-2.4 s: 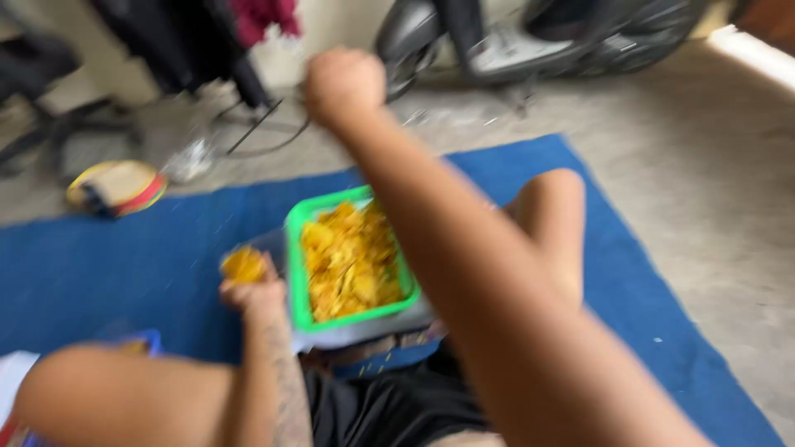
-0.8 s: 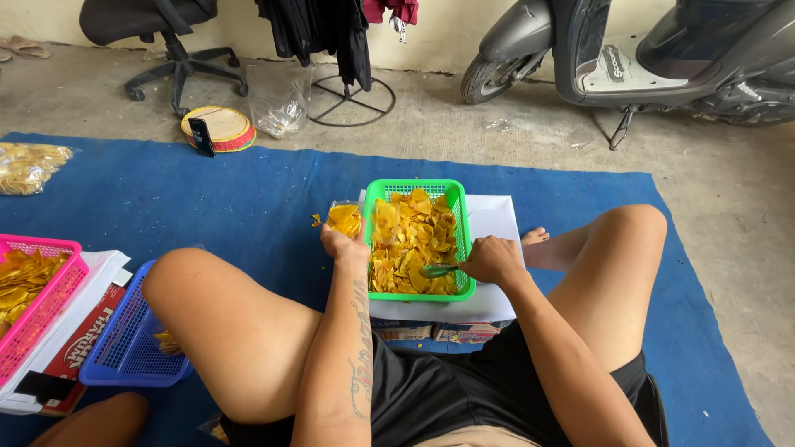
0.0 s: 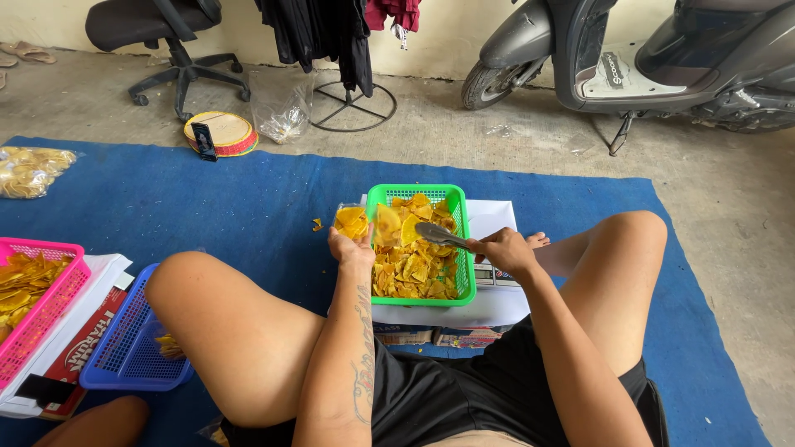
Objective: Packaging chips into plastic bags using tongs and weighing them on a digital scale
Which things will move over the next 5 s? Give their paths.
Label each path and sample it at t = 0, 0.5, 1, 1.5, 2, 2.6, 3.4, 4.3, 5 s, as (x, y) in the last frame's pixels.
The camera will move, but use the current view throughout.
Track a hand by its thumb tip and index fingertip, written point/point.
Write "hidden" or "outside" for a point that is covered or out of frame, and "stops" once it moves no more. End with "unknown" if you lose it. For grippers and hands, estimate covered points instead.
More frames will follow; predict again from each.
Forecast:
clear plastic bag of chips: (356, 222) (379, 224) (387, 224) (346, 222) (347, 225) (345, 225) (359, 228) (351, 225) (342, 217)
metal tongs: (450, 240) (435, 240) (431, 237) (438, 258) (428, 270) (427, 270) (428, 249) (431, 235) (411, 226)
left hand: (324, 224)/(341, 224) (347, 213)/(364, 219) (385, 215)/(372, 219) (333, 215)/(329, 222) (332, 217)/(332, 224) (330, 219)/(330, 225) (342, 217)/(343, 221) (348, 218)/(331, 226) (338, 212)/(324, 228)
right hand: (469, 240)/(475, 259) (450, 243)/(456, 263) (448, 245)/(450, 267) (451, 261)/(466, 274) (441, 273)/(460, 280) (439, 274)/(456, 282) (447, 251)/(452, 272) (447, 242)/(449, 262) (415, 231)/(441, 239)

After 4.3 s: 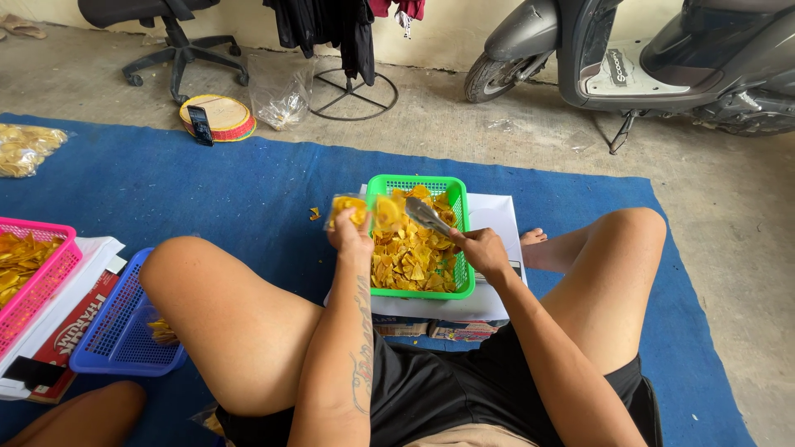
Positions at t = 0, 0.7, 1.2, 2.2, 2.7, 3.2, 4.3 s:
clear plastic bag of chips: (355, 211) (346, 203) (349, 197) (377, 199) (389, 204) (356, 204) (355, 205)
metal tongs: (436, 222) (415, 213) (464, 210) (438, 217) (434, 218) (451, 226) (440, 239)
left hand: (353, 203)/(334, 212) (342, 198)/(327, 213) (343, 191)/(329, 203) (373, 193)/(360, 196) (393, 196)/(378, 196) (348, 198)/(335, 209) (346, 199)/(333, 210)
right hand: (452, 230)/(453, 251) (419, 219)/(445, 227) (480, 219)/(484, 234) (455, 223)/(460, 239) (449, 227)/(452, 244) (458, 236)/(473, 247) (452, 243)/(459, 253)

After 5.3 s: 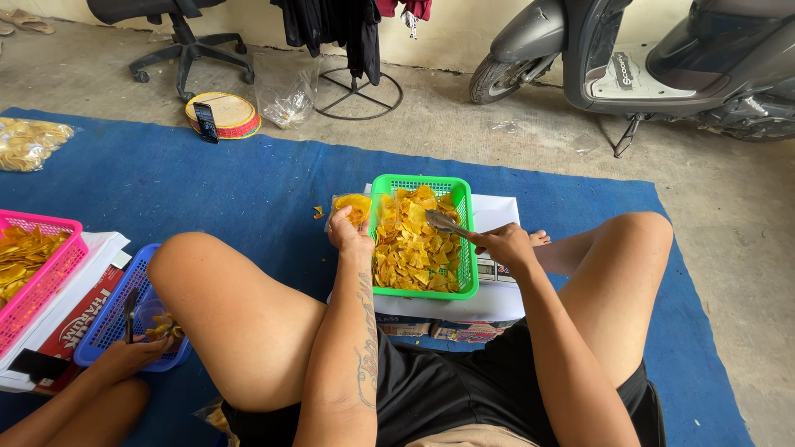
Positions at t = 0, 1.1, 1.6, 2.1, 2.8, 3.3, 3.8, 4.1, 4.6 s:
clear plastic bag of chips: (356, 209) (365, 212) (358, 212) (357, 211) (375, 210) (390, 213) (363, 204) stops
metal tongs: (456, 228) (444, 227) (446, 260) (460, 235) (442, 233) (436, 230) (447, 230) (438, 262) (439, 256)
left hand: (347, 203)/(333, 213) (363, 201)/(339, 212) (357, 205)/(337, 218) (355, 205)/(335, 219) (369, 201)/(352, 209) (392, 201)/(382, 202) (353, 191)/(339, 204) (354, 188)/(346, 201) (354, 196)/(337, 214)
right hand: (473, 234)/(475, 245) (457, 233)/(463, 250) (454, 262)/(473, 266) (470, 240)/(480, 251) (460, 239)/(466, 255) (449, 238)/(455, 252) (458, 235)/(468, 253) (443, 263)/(468, 274) (446, 260)/(461, 270)

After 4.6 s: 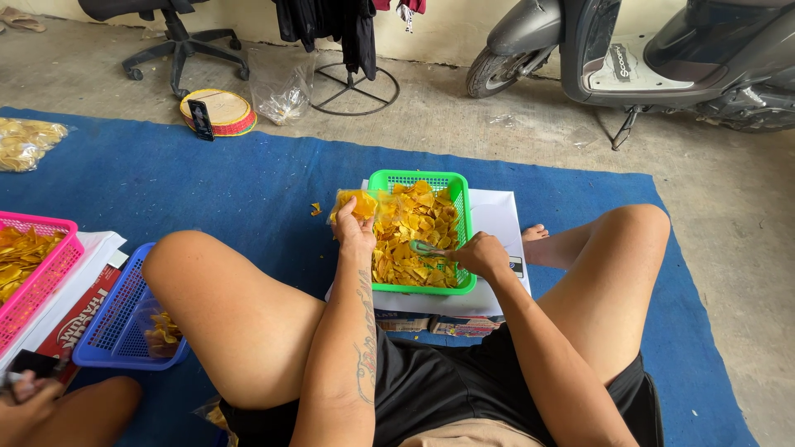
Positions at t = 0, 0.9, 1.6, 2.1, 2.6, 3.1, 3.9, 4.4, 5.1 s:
clear plastic bag of chips: (361, 205) (369, 203) (378, 202) (355, 200) (427, 214) (497, 204) (495, 229) stops
metal tongs: (437, 251) (436, 223) (427, 221) (432, 227) (438, 258) stops
left hand: (352, 191)/(335, 210) (359, 189)/(347, 199) (385, 194)/(366, 198) (348, 190)/(332, 208) (442, 217)/(424, 206) (426, 204)/(414, 206) (401, 205)/(399, 208) stops
right hand: (445, 254)/(459, 265) (456, 230)/(463, 245) (445, 230)/(450, 248) (435, 239)/(450, 254) (448, 212)/(452, 228) (512, 210)/(516, 208) (512, 227)/(551, 223) (542, 227)/(551, 225) (512, 235)/(551, 222)

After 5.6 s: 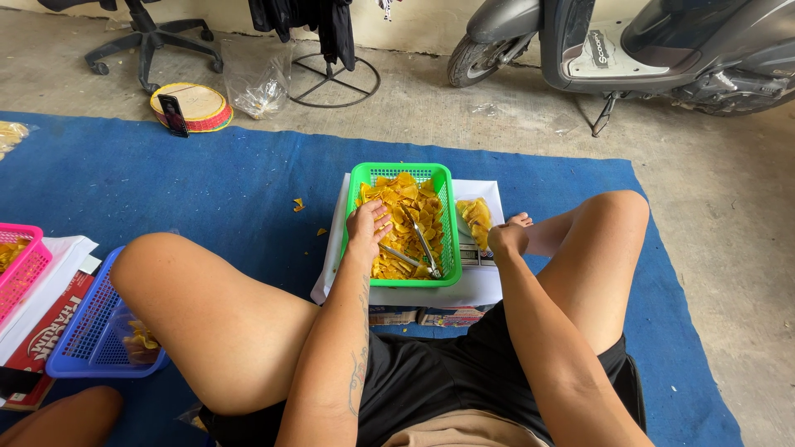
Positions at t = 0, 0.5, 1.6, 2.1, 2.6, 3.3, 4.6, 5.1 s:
clear plastic bag of chips: (475, 220) (470, 201) (386, 203) (367, 201) (346, 201) (347, 203) (345, 206) (341, 205)
metal tongs: (417, 253) (417, 253) (417, 253) (405, 252) (402, 243) (413, 243) (404, 257) (408, 248)
left hand: (379, 200)/(376, 203) (390, 200)/(389, 208) (368, 190)/(367, 193) (363, 193)/(345, 204) (318, 193)/(326, 196) (315, 196)/(332, 192) (315, 189)/(329, 192) (312, 188)/(326, 192)
right hand: (527, 213)/(524, 216) (488, 186)/(488, 187) (423, 221)/(426, 209) (409, 272)/(415, 264) (403, 258)/(419, 251) (422, 254)/(435, 248) (419, 263)/(429, 270) (424, 250)/(430, 257)

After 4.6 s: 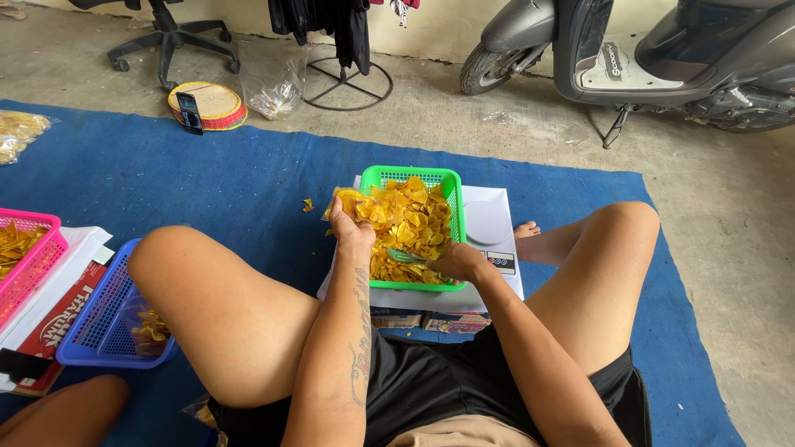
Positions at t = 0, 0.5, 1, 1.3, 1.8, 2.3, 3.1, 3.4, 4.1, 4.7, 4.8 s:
clear plastic bag of chips: (359, 206) (356, 206) (356, 207) (365, 210) (376, 206) (401, 207) (402, 208) (405, 210) (405, 209) (419, 217) (420, 218)
metal tongs: (416, 260) (421, 250) (434, 201) (419, 203) (424, 241) (425, 263) stops
left hand: (332, 189)/(344, 192) (328, 187)/(341, 192) (329, 184)/(338, 198) (340, 197)/(350, 201) (347, 199)/(359, 198) (396, 198)/(393, 198) (395, 202)/(389, 197) (411, 213)/(405, 202) (405, 208)/(396, 201) (409, 210)/(410, 220) (405, 210)/(408, 222)
right hand: (431, 265)/(441, 273) (437, 253)/(442, 261) (453, 217)/(453, 215) (432, 218)/(437, 214) (419, 256)/(443, 226) (414, 224)/(422, 220) (428, 217)/(435, 215) (420, 226)/(428, 217) (427, 217)/(439, 215) (439, 218)/(439, 212) (439, 216)/(438, 208)

